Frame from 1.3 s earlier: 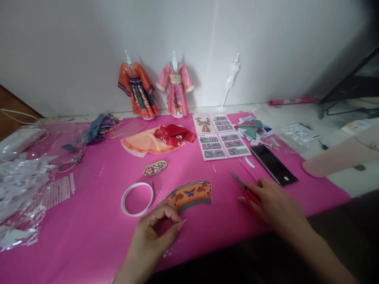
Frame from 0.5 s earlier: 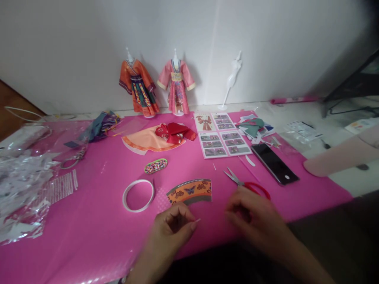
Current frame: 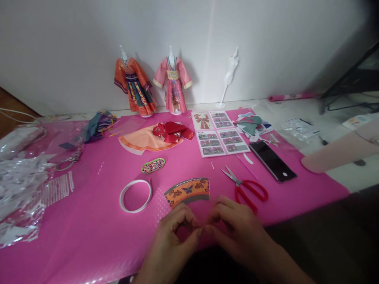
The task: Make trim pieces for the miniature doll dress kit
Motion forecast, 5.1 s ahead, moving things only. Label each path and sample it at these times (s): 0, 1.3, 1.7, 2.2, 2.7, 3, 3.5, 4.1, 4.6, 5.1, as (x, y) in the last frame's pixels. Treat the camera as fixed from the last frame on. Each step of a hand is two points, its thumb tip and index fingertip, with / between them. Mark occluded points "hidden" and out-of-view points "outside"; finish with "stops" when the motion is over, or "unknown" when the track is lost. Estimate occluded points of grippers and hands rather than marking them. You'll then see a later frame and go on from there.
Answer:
orange butterfly-print fabric piece: (188, 192) (175, 200) stops
small strip of white tape: (203, 227) (191, 183) stops
left hand: (199, 228)/(197, 234) (204, 217)/(199, 193) stops
right hand: (210, 225)/(213, 229) (198, 180)/(198, 184) (196, 180)/(200, 185) (194, 180)/(199, 185) (193, 180)/(198, 185) (193, 180)/(198, 185) (194, 180)/(198, 185) (195, 180)/(196, 185) stops

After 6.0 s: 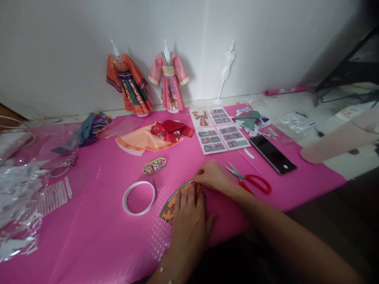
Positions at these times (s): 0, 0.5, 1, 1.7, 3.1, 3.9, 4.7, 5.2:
orange butterfly-print fabric piece: (178, 198) (178, 198) (178, 198) (178, 198) (178, 199) (190, 198) (181, 203) (181, 203)
left hand: (210, 211)/(203, 189) (210, 211)/(203, 189) (209, 211)/(203, 189) (210, 210)/(203, 189) (210, 212)/(202, 189) (188, 180)/(191, 181) (184, 182)/(190, 177) (189, 183)/(192, 176)
right hand: (199, 179)/(198, 182) (198, 179)/(198, 182) (199, 179)/(197, 181) (199, 176)/(199, 179) (196, 177)/(197, 179) (199, 165)/(202, 172) (204, 177)/(198, 178) (201, 178)/(198, 180)

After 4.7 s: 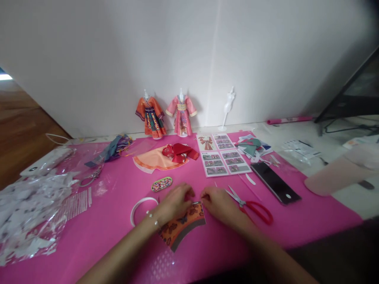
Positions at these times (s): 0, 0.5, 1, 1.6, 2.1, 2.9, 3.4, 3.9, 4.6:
orange butterfly-print fabric piece: (182, 223) (183, 222) (182, 207) (190, 202) (190, 202) (191, 203) (191, 200) (191, 206) (189, 205)
small strip of white tape: (197, 203) (194, 201) (186, 189) (188, 192) stops
left hand: (187, 202)/(193, 197) (191, 203)/(195, 196) (187, 192)/(184, 197) (189, 198)/(187, 202) (187, 195)/(187, 203) (187, 197)/(186, 204) (190, 197)/(188, 202) (190, 199)/(188, 205) (190, 192)/(188, 202)
right hand: (206, 198)/(201, 199) (203, 199)/(200, 201) (187, 176)/(186, 193) (191, 186)/(195, 192) (190, 184)/(195, 194) (189, 189)/(192, 197) (190, 185)/(195, 192) (186, 193)/(191, 198) (189, 192)/(193, 197)

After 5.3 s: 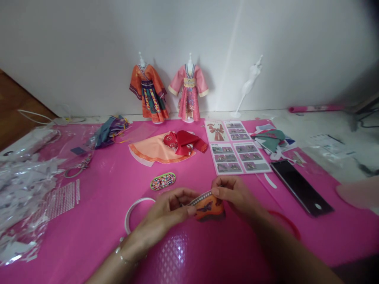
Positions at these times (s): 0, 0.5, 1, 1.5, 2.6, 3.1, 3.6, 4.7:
orange butterfly-print fabric piece: (207, 207) (202, 218) (201, 220) (200, 220) (203, 225) (204, 227) (205, 230) (205, 232)
small strip of white tape: (200, 203) (200, 203) (200, 204) (200, 204) (201, 209) (201, 212) (201, 214) (201, 217)
left hand: (200, 208)/(202, 203) (199, 207)/(193, 209) (198, 206)/(193, 212) (199, 206)/(193, 211) (201, 212)/(198, 215) (204, 216)/(199, 219) (203, 218)/(198, 219) (205, 222)/(197, 221)
right hand: (209, 191)/(214, 196) (201, 205)/(206, 204) (202, 205)/(205, 206) (201, 206)/(203, 208) (200, 212)/(202, 209) (200, 216)/(205, 214) (200, 219)/(206, 216) (198, 222)/(204, 217)

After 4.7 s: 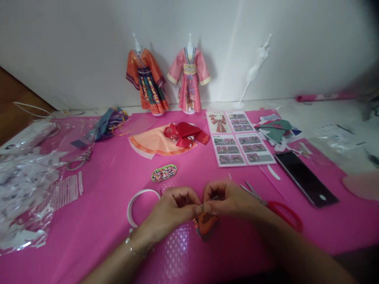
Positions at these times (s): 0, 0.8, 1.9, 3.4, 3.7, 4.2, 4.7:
orange butterfly-print fabric piece: (205, 222) (206, 222) (206, 221) (202, 210) (198, 207) stops
small strip of white tape: (202, 207) hidden hidden (200, 196) (196, 191) stops
left hand: (206, 213)/(198, 212) (203, 210)/(197, 212) (206, 210)/(196, 212) (198, 200)/(193, 205) (196, 194)/(192, 199) (197, 196)/(196, 203) (197, 198)/(198, 205)
right hand: (198, 212)/(205, 208) (199, 211)/(203, 206) (199, 211)/(202, 205) (204, 194)/(203, 188) (205, 195)/(203, 198) (203, 194)/(206, 203) (205, 194)/(208, 203)

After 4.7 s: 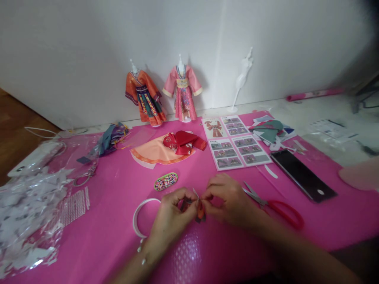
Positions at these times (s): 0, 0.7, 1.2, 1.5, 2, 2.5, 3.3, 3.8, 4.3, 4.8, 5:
orange butterfly-print fabric piece: (200, 210) (199, 210) (200, 210) (200, 210) (200, 214) (196, 221) (197, 216) (199, 213) (199, 217) (201, 216) (202, 215)
small strip of white tape: (196, 193) (197, 196) (198, 196) (200, 196) (206, 187) (205, 188) hidden hidden hidden hidden hidden
left hand: (198, 202)/(199, 209) (200, 201)/(199, 205) (197, 203)/(197, 206) (195, 203)/(196, 205) (192, 206)/(194, 206) (196, 208)/(195, 208) (194, 205)/(194, 207) (199, 202)/(197, 206) (201, 206)/(198, 207) (207, 210)/(199, 209) (207, 207)/(197, 208)
right hand: (205, 198)/(209, 206) (207, 198)/(208, 203) (208, 198)/(208, 203) (209, 197)/(208, 200) (211, 187)/(212, 190) (212, 188)/(207, 191) (205, 184)/(208, 199) (203, 198)/(208, 198) (204, 200)/(207, 202) (205, 196)/(208, 200) (206, 195)/(209, 199)

